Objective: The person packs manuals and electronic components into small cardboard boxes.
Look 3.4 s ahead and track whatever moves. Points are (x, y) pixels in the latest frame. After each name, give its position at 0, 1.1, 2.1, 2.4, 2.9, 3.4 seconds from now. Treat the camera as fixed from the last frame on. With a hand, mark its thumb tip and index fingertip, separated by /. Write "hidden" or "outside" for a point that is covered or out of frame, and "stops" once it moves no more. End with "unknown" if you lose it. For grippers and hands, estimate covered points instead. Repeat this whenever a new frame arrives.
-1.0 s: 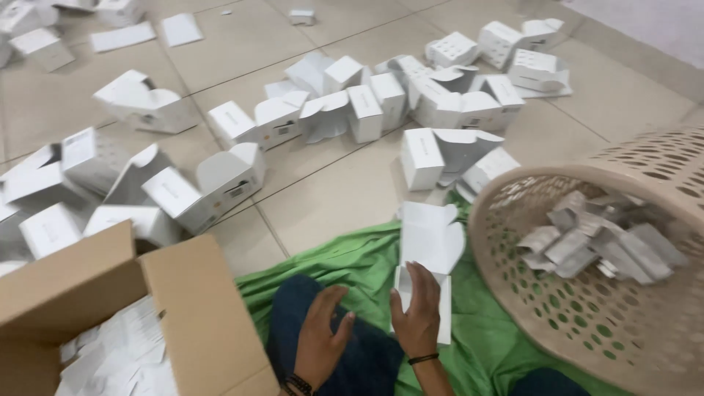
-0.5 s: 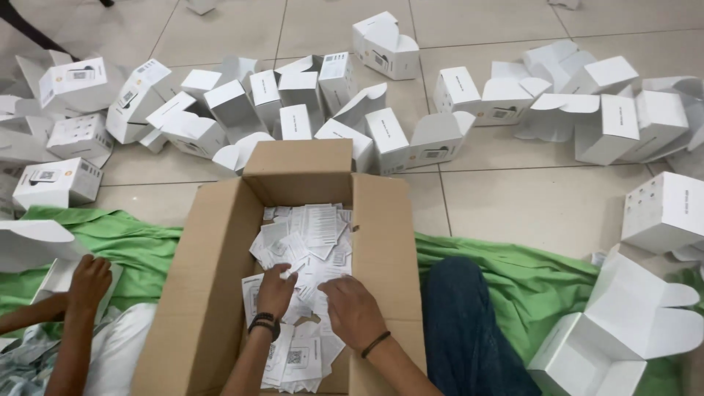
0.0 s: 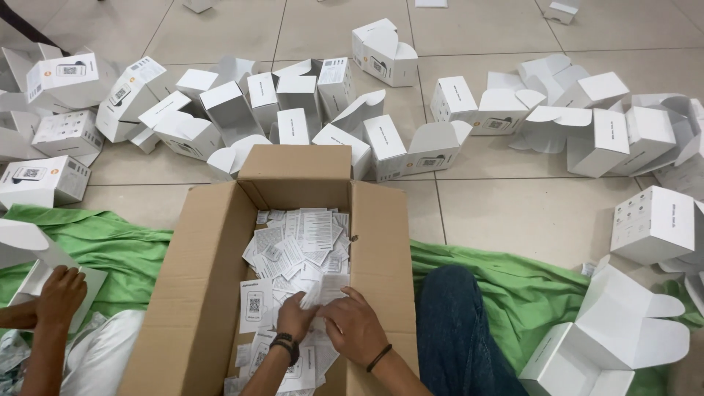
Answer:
white leaflet with QR code: (332, 293) (346, 323) (382, 304) (353, 303) (337, 343) (382, 313)
white manual with round Jio logo: hidden (312, 295) (341, 301) (322, 299) (260, 276) hidden
left hand: (319, 309)/(310, 303) (311, 296)/(305, 297) (270, 268)/(284, 273) (321, 294)/(323, 289) (243, 284)/(250, 280) (318, 272)/(320, 271)
right hand: (330, 321)/(322, 316) (336, 320)/(334, 309) (362, 326)/(368, 316) (355, 326)/(358, 319) (327, 347)/(336, 338) (390, 295)/(386, 287)

